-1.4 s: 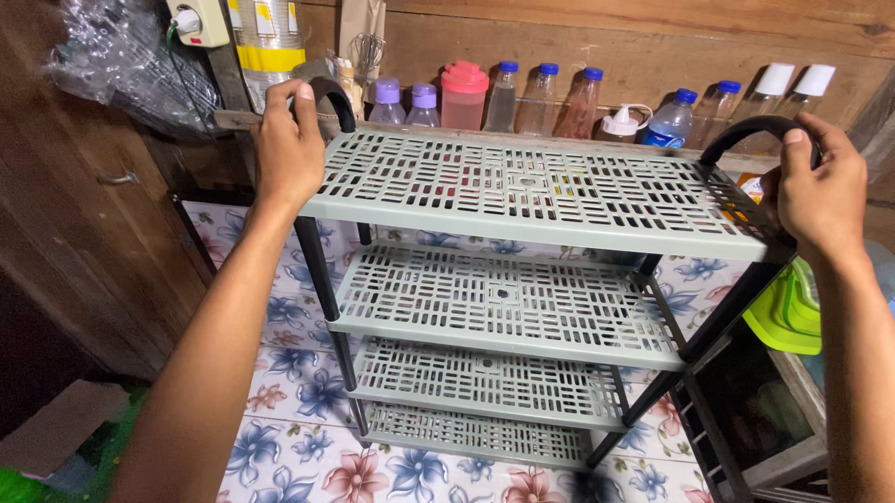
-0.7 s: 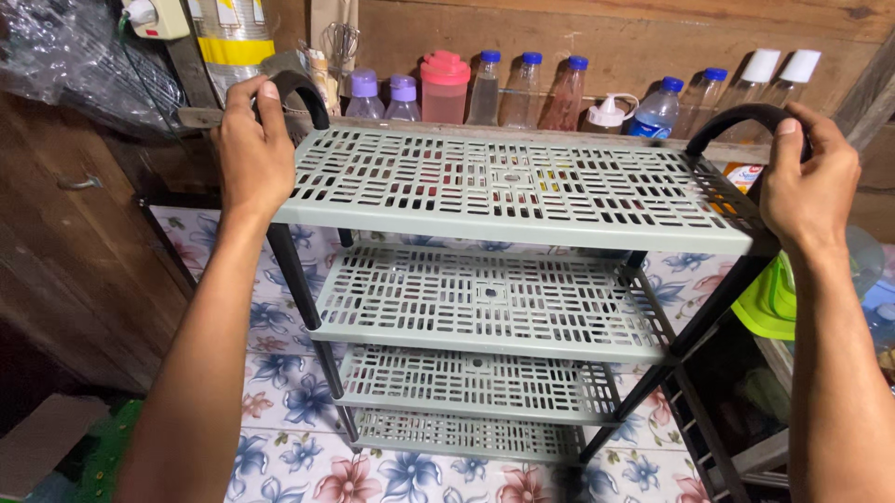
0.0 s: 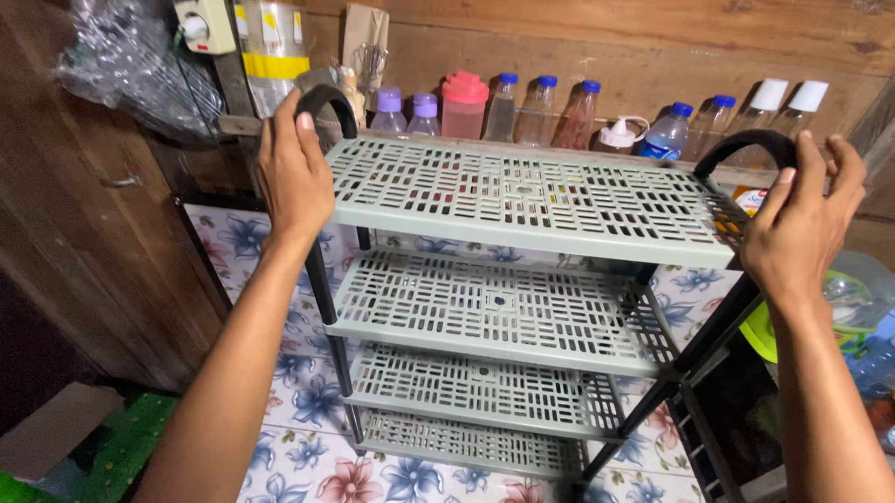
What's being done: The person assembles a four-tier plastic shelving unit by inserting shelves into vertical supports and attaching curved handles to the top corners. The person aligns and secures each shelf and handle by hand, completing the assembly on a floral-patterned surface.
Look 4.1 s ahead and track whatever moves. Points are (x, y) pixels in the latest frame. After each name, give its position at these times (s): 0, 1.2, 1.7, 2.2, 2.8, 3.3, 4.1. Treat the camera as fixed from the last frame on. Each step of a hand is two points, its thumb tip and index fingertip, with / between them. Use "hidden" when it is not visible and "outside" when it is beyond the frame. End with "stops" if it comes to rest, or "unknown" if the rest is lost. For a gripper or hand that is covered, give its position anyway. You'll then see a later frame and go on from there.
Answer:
left hand: (303, 117)/(293, 90) (476, 242)/(496, 210) (445, 243)/(478, 208) (412, 238)/(409, 199) (327, 243)/(290, 213) (337, 260)/(340, 286) (329, 269)/(337, 285)
right hand: (785, 172)/(803, 135) (561, 256)/(546, 218) (571, 256)/(547, 218) (631, 254)/(635, 223) (746, 272)/(799, 249) (681, 297)/(672, 322) (690, 303)/(691, 322)

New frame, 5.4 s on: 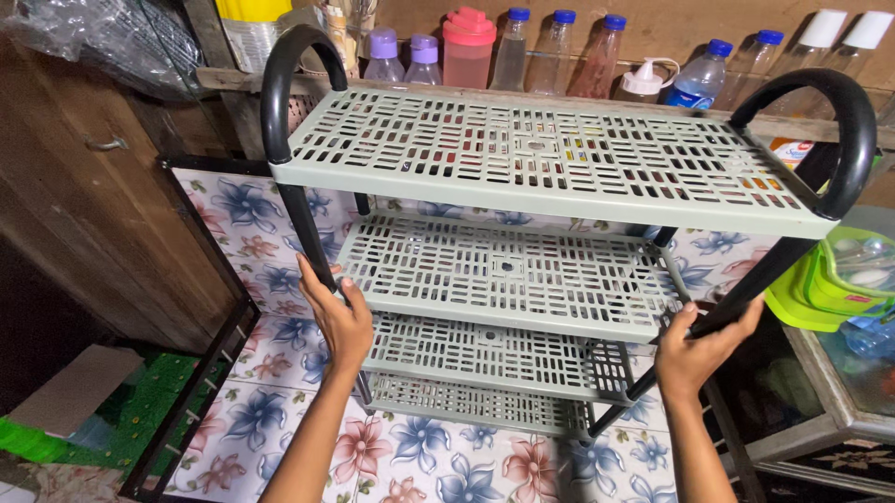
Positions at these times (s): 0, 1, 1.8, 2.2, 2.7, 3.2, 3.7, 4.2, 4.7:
left hand: (347, 280)/(300, 256) (489, 331)/(489, 304) (490, 339)/(499, 304) (425, 324)/(431, 291) (376, 319)/(361, 290) (369, 327)/(314, 299) (376, 349)/(330, 324) (387, 368)/(332, 343) (411, 406)/(387, 363)
right hand: (689, 307)/(752, 300) (564, 336)/(565, 309) (533, 346)/(531, 309) (592, 347)/(586, 315) (686, 338)/(737, 313) (680, 350)/(723, 327) (650, 373)/(670, 350) (620, 387)/(656, 367) (605, 396)/(649, 395)

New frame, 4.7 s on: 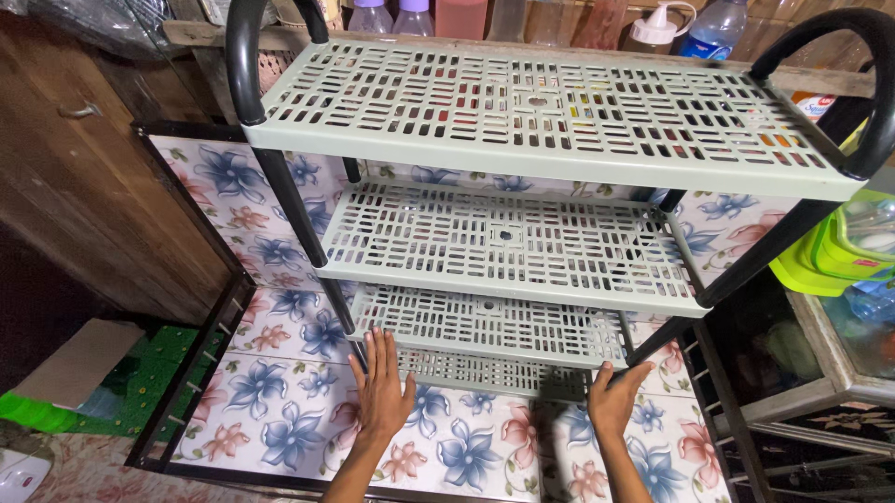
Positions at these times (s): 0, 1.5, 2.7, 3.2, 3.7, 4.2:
left hand: (410, 375)/(384, 333) (481, 390)/(483, 343) (512, 352)/(514, 317) (505, 310)/(498, 256) (500, 268)/(503, 233) (404, 226)/(471, 193)
right hand: (606, 363)/(650, 361) (499, 367)/(514, 343) (530, 336)/(525, 308) (520, 302)/(526, 266) (553, 268)/(525, 247) (634, 243)/(585, 198)

